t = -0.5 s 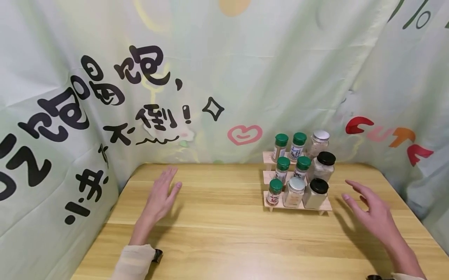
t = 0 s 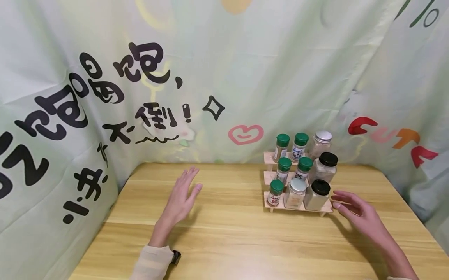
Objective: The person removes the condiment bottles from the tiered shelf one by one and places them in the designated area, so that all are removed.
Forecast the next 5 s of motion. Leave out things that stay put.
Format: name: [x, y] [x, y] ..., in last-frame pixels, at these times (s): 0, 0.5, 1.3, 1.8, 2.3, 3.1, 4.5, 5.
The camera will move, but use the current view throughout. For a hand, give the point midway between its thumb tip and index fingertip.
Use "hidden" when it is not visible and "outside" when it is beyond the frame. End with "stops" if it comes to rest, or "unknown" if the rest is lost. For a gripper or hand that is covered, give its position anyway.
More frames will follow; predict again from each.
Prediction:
small green-capped spice bottle with red label: [275, 193] [275, 193] [275, 193] [275, 193] [275, 193] [274, 194] [247, 178] [245, 173]
left hand: [202, 177] [221, 178] [249, 178] [265, 181] [280, 186] [280, 188] [250, 173] [249, 167]

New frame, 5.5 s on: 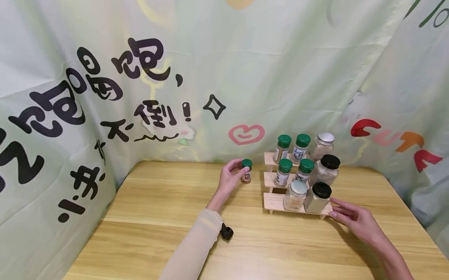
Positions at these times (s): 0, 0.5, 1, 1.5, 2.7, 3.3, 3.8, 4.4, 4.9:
left hand: [250, 165] [249, 164] [248, 164] [240, 163] [265, 181] [291, 187] [300, 189] [303, 190] [304, 192]

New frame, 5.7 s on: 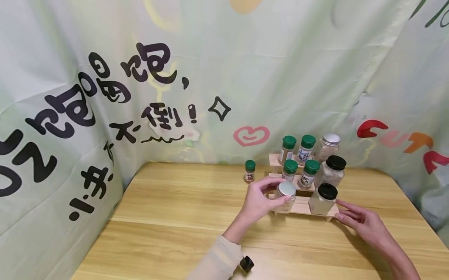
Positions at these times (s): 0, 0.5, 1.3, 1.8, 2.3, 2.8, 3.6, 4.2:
square glass jar with silver lid: [285, 198] [271, 195] [249, 186] [233, 180] [227, 174] stops
left hand: [292, 190] [278, 189] [254, 178] [236, 173] [229, 168] [227, 166] [227, 165] [225, 162]

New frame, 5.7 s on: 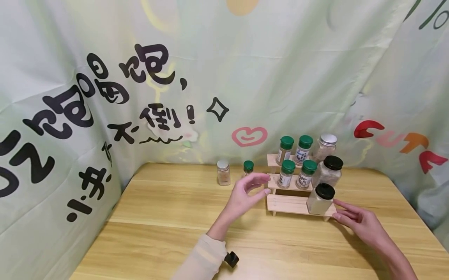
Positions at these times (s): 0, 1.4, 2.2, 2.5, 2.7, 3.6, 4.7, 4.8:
square black-lidded jar of pale powder: [321, 199] [321, 199] [322, 199] [322, 201] [322, 202] [303, 210] [263, 200] [260, 198]
left hand: [273, 185] [323, 193] [332, 192] [331, 193] [332, 194] [312, 203] [270, 193] [266, 192]

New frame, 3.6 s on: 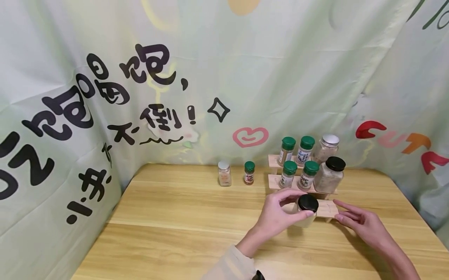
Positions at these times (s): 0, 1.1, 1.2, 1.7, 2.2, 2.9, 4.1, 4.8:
square black-lidded jar of pale powder: [305, 211] [265, 201] [262, 200] [244, 192] [230, 184] [213, 178] [203, 173] [201, 174]
left hand: [314, 205] [272, 194] [268, 193] [250, 185] [233, 177] [215, 171] [205, 166] [202, 167]

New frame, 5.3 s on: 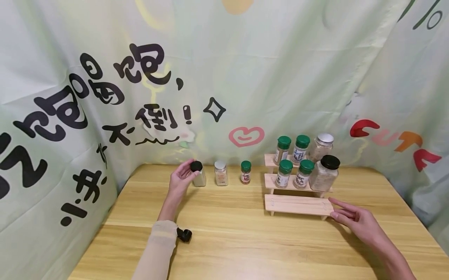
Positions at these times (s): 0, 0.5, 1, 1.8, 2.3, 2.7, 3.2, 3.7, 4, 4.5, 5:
left hand: [199, 166] [193, 163] [206, 167] [230, 176] [242, 178] [257, 177] [270, 174] [280, 171] [285, 168] [291, 167] [290, 168]

